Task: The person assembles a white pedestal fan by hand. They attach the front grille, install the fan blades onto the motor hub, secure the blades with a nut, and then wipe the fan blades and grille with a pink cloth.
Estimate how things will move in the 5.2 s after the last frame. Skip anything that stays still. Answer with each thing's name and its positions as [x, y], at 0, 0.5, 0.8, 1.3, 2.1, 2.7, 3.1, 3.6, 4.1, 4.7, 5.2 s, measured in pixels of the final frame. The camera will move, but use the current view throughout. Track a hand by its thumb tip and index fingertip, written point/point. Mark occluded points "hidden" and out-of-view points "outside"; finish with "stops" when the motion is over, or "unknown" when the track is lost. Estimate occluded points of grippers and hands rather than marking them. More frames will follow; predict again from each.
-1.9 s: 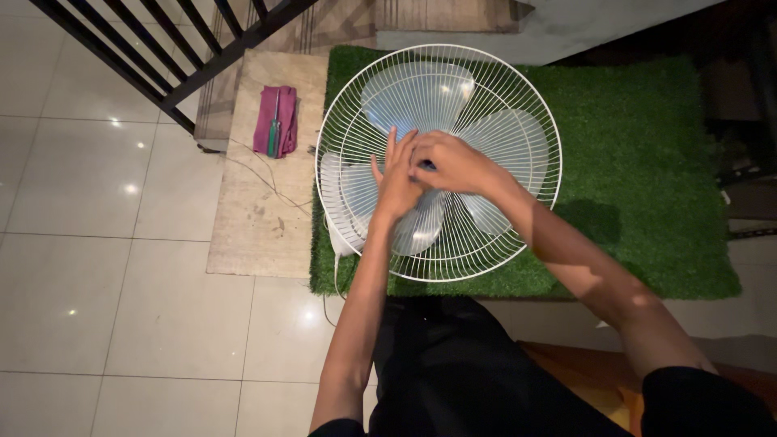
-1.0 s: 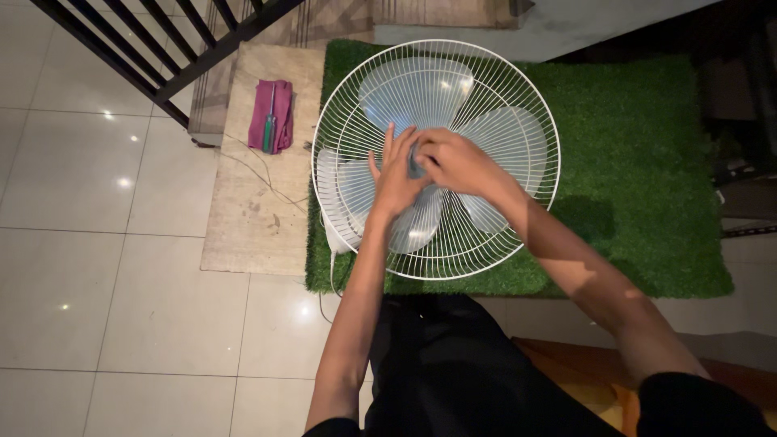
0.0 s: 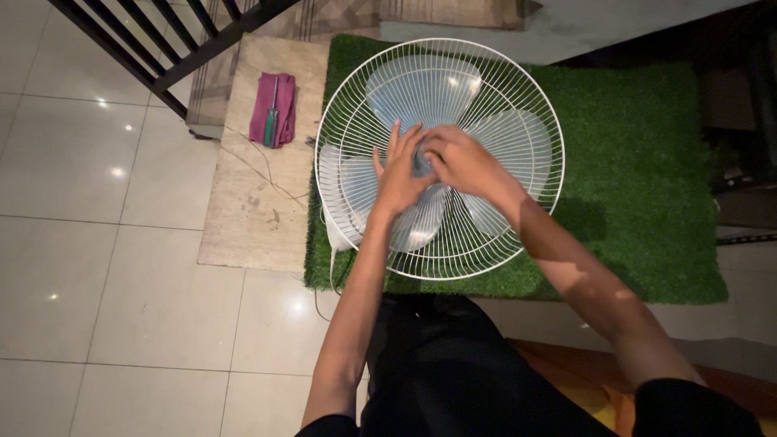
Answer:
black blade nut: [435, 155] [433, 152] [437, 149] [437, 152] [439, 152] [438, 152] [435, 153] [436, 141] [438, 135] [443, 139] [445, 139]
left hand: [445, 182]/[427, 130] [439, 181]/[427, 132] [444, 181]/[425, 132] [442, 182]/[425, 132] [445, 183]/[429, 132] [447, 184]/[428, 134] [443, 185]/[426, 135] [437, 171]/[422, 129] [439, 144]/[418, 135] [454, 164]/[424, 127] [454, 169]/[434, 111]
right hand: [429, 159]/[422, 155] [427, 157]/[425, 148] [434, 141]/[428, 135] [428, 151]/[422, 146] [437, 153]/[434, 144] [434, 157]/[439, 137] [434, 169]/[431, 141] [423, 149]/[446, 121] [429, 123]/[452, 113] [437, 127]/[451, 117] [437, 129]/[447, 114]

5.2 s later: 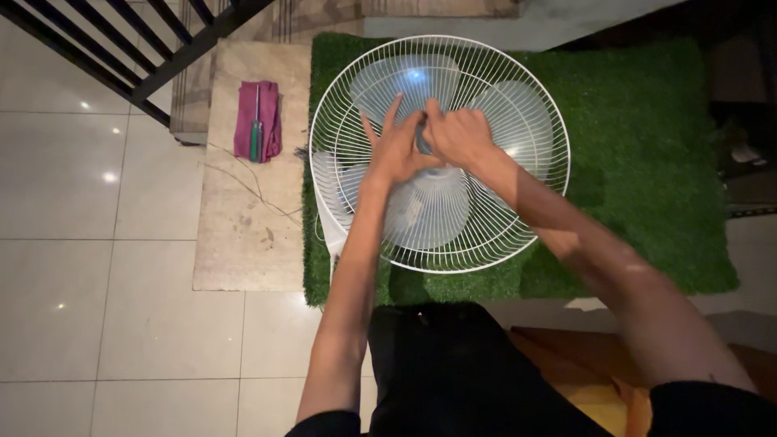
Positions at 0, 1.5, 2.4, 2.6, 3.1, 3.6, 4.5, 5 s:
black blade nut: [437, 137] hidden hidden hidden [433, 134] [434, 145] [431, 146] [427, 156]
left hand: [448, 168]/[424, 108] [437, 160]/[416, 137] [440, 154]/[411, 137] [442, 155]/[413, 138] [439, 169]/[414, 133] [423, 173]/[424, 124] [425, 180]/[415, 130] [401, 199]/[381, 156]
right hand: [429, 127]/[438, 111] [432, 111]/[449, 110] [433, 110]/[442, 104] [431, 110]/[442, 106] [425, 115]/[439, 106] [424, 128]/[433, 121] [423, 134]/[435, 120] [426, 136]/[434, 140]

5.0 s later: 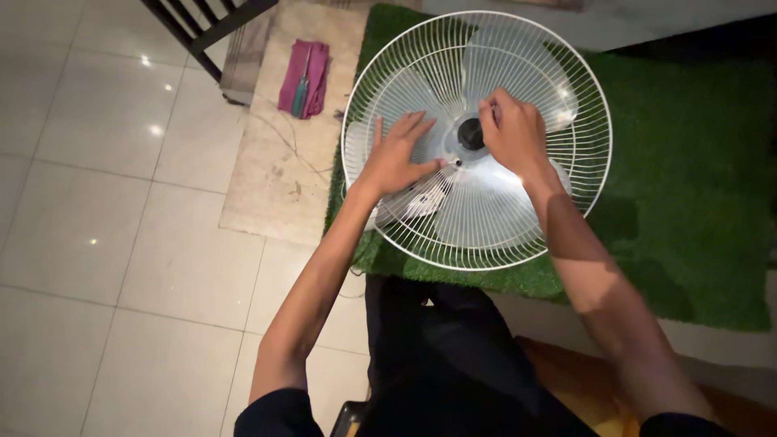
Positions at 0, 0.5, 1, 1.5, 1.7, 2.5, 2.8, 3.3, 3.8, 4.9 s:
green-handled screwdriver: [302, 86] [302, 86] [302, 86] [302, 86] [308, 78] [270, 139] [284, 146] [276, 151] stops
pink cloth: [305, 78] [305, 78] [305, 78] [305, 78] [305, 78] [305, 78] [305, 78] [309, 64] [323, 71] [401, 82]
left hand: [442, 167]/[430, 119] [378, 153]/[379, 131] [311, 137]/[310, 125] [312, 110]/[295, 99] [317, 112]/[299, 105] [279, 168]/[271, 165] [288, 175]/[275, 169] [320, 109]/[303, 89] [316, 81]/[292, 61] [398, 96]/[385, 61]
right hand: [482, 104]/[489, 110] [412, 123]/[417, 125] [369, 108]/[369, 103] [349, 85]/[345, 78] [351, 87]/[347, 80] [354, 96]/[351, 91] [353, 98]/[351, 92] [348, 97]/[346, 90] [347, 96]/[344, 88] [415, 78]/[411, 56]

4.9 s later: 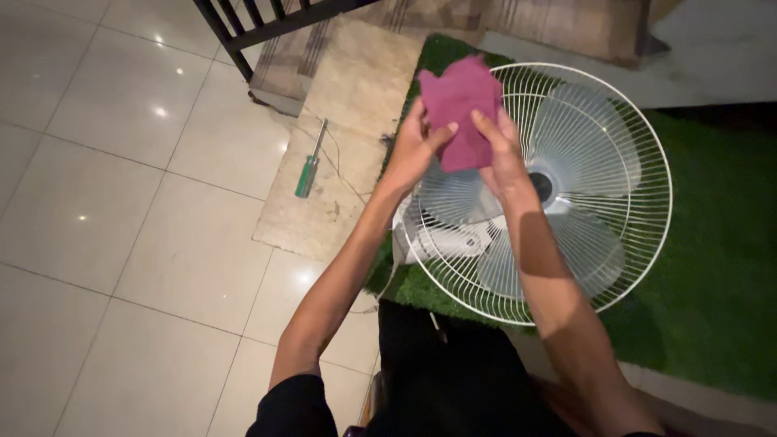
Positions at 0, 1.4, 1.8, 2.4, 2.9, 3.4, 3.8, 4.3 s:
white fan with wire grille: [537, 194] [521, 194] [517, 195] [576, 105] [605, 61] [628, 20] [619, 16] [621, 20]
pink cloth: [461, 113] [649, 251] [651, 243] outside outside outside outside outside
left hand: [455, 126]/[446, 91] [399, 201]/[398, 194] [390, 215]/[390, 210] [438, 147]/[431, 133] [498, 134]/[491, 123] [479, 106]/[483, 115] [470, 75]/[455, 65] [468, 73]/[468, 54]
right hand: [478, 112]/[472, 89] [634, 256]/[639, 244] [621, 257]/[628, 234] [741, 162]/[776, 135] outside outside outside outside

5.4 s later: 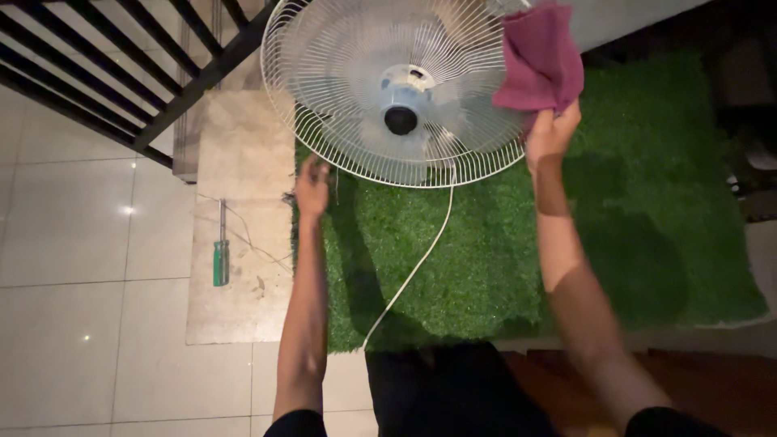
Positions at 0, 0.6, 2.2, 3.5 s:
pink cloth: [540, 61] [562, 85] [520, 201] [520, 201]
white power cord: [421, 261] [421, 261] [490, 199] [460, 99]
left hand: [325, 171]/[319, 157] [388, 300]/[379, 285] [508, 274]/[510, 258] [401, 221]/[415, 221]
right hand: [546, 92]/[552, 75] [586, 116]/[583, 99] [496, 290]/[483, 284] unknown

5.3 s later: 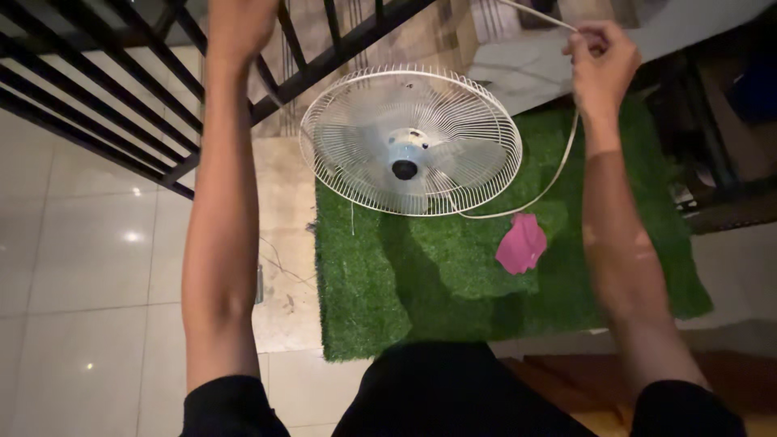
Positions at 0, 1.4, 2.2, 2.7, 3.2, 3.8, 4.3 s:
white power cord: [572, 127] [319, 207] [309, 196] [353, 86] [399, 70] [396, 73] [402, 59]
left hand: outside [299, 151]/[300, 141] [365, 235]/[363, 222] [329, 232]/[323, 230] [241, 167]/[238, 153] [376, 62]/[366, 73] [370, 64]/[378, 54]
right hand: [578, 37]/[579, 30] [551, 153]/[544, 154] [510, 187]/[511, 189] [526, 96]/[520, 90] [444, 75]/[440, 78] [426, 90]/[415, 90] [432, 78]/[427, 78]

